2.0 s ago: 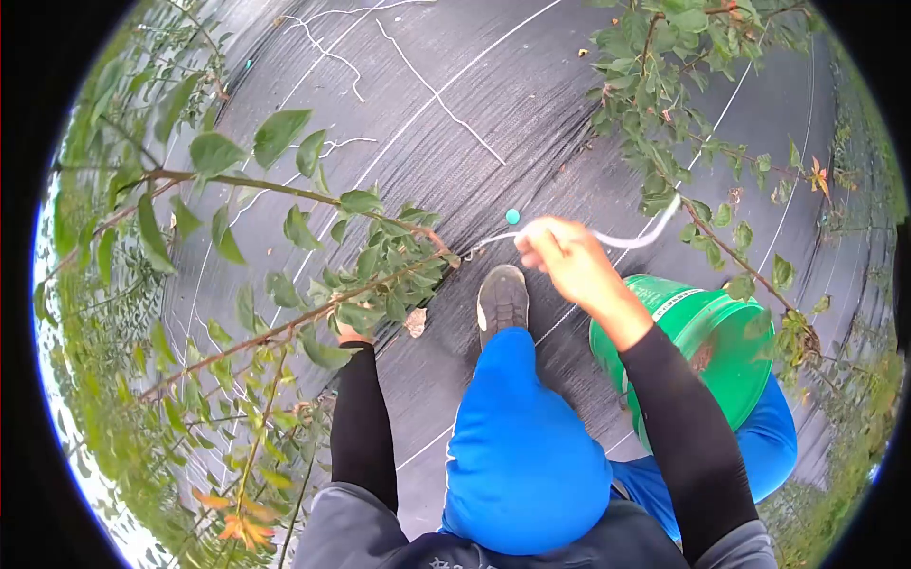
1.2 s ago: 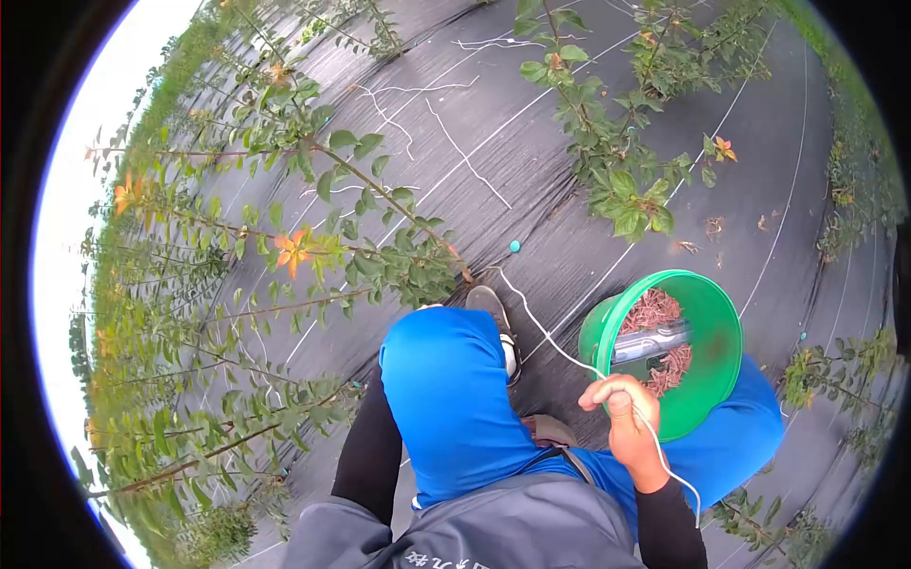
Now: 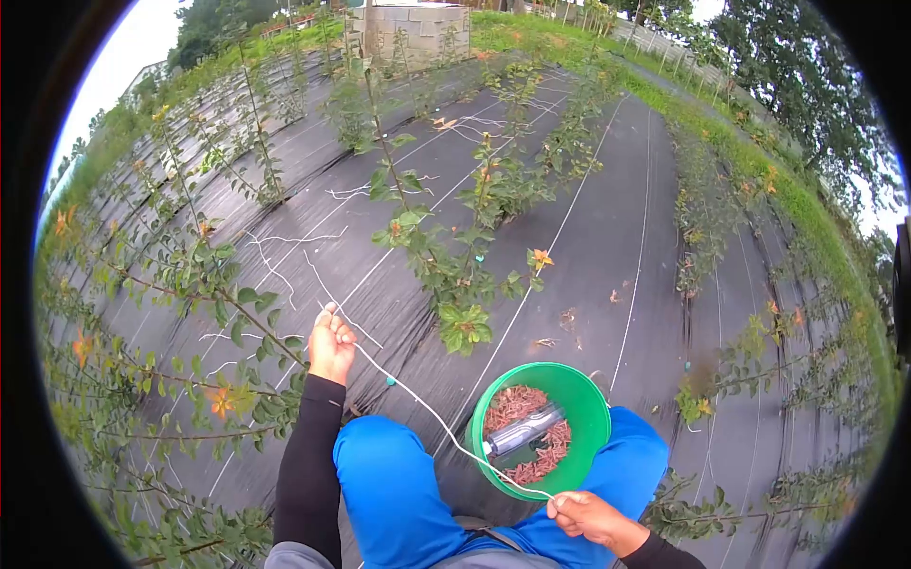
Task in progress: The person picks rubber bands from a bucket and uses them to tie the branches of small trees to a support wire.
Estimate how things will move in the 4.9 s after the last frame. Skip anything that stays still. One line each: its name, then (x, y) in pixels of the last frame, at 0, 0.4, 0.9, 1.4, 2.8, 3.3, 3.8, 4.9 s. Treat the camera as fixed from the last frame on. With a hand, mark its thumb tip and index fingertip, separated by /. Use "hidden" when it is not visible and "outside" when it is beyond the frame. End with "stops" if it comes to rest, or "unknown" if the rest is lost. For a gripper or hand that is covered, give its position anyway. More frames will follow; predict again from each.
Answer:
long white wire: (434, 415) (382, 313) (314, 313) (314, 313) hidden hidden hidden hidden
left hand: (331, 310)/(336, 306) (330, 372)/(342, 372) (293, 491)/(301, 492) (335, 427)/(337, 423) (324, 420)/(317, 412) (324, 421)/(320, 414) stops
right hand: (560, 499)/(551, 516) (485, 418)/(481, 406) (304, 494)/(301, 484) (429, 403)/(430, 396) (381, 443)/(387, 443) (347, 431)/(347, 429) (336, 422)/(336, 418) (332, 419)/(338, 416)

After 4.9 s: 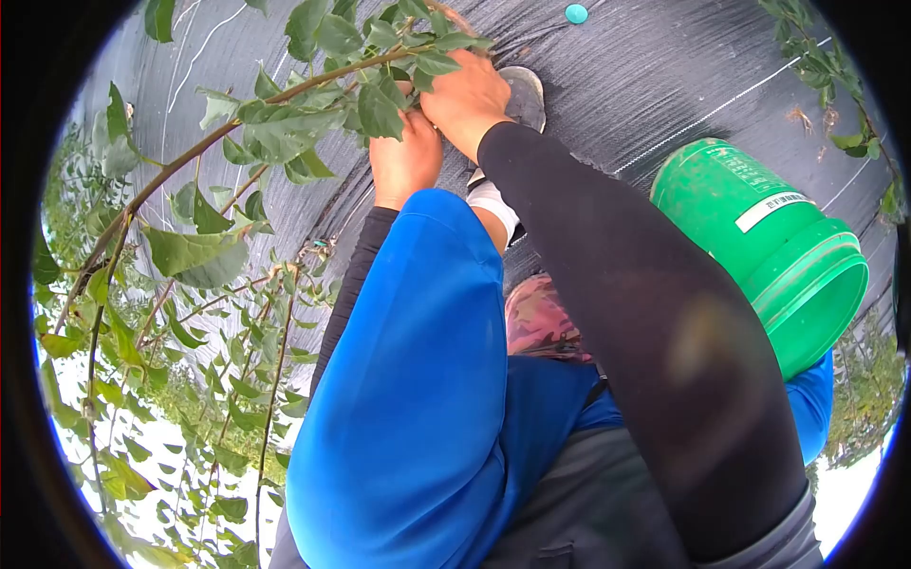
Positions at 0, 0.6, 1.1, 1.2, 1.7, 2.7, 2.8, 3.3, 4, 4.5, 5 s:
small rubber band tie: hidden hidden hidden hidden hidden hidden hidden hidden (475, 111) (744, 148) (771, 463)
left hand: (411, 109)/(409, 79) (404, 126)/(400, 99) (408, 120)/(406, 110) (400, 104)/(404, 95) (396, 98)/(410, 91) (393, 90)/(416, 81) (392, 89)/(417, 81) (402, 90)/(417, 86) (428, 106)/(455, 100) (679, 183)/(689, 141) (492, 282)/(482, 235)
right hand: (426, 83)/(440, 74) (422, 94)/(422, 89) (425, 81)/(433, 82) (425, 80)/(432, 80) (418, 75)/(424, 75) (406, 73)/(408, 72) (406, 75)/(407, 74) (420, 99)/(426, 105) (493, 114)/(490, 117) (775, 197)/(757, 187) (773, 463)/(773, 462)

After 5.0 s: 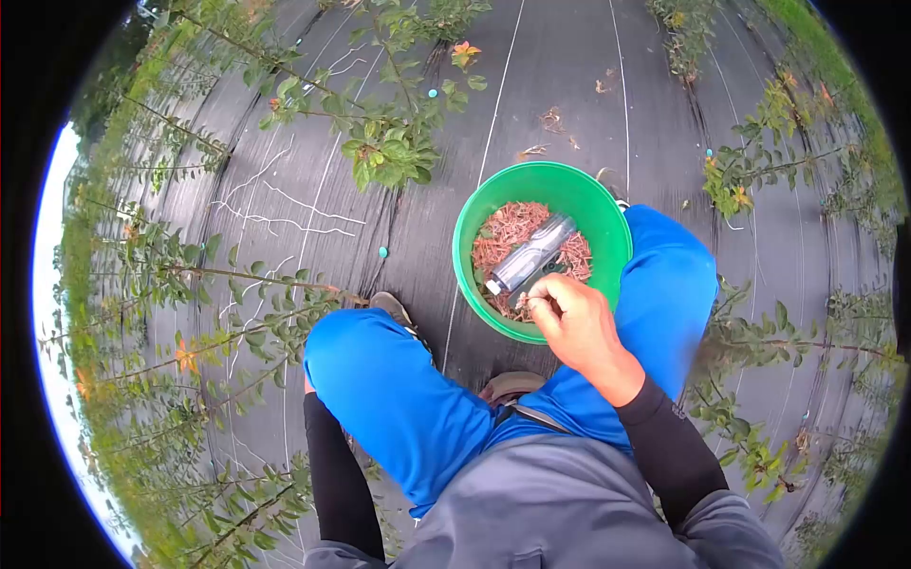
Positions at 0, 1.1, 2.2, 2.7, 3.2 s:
left hand: (328, 342)/(327, 335) (598, 263)/(601, 234) (447, 168)/(445, 136) (462, 175)/(460, 143) (466, 179)/(463, 147)
right hand: (534, 299)/(535, 298) (727, 424)/(723, 419) (725, 376)/(722, 375) (732, 367)/(730, 369) (727, 367)/(723, 371)

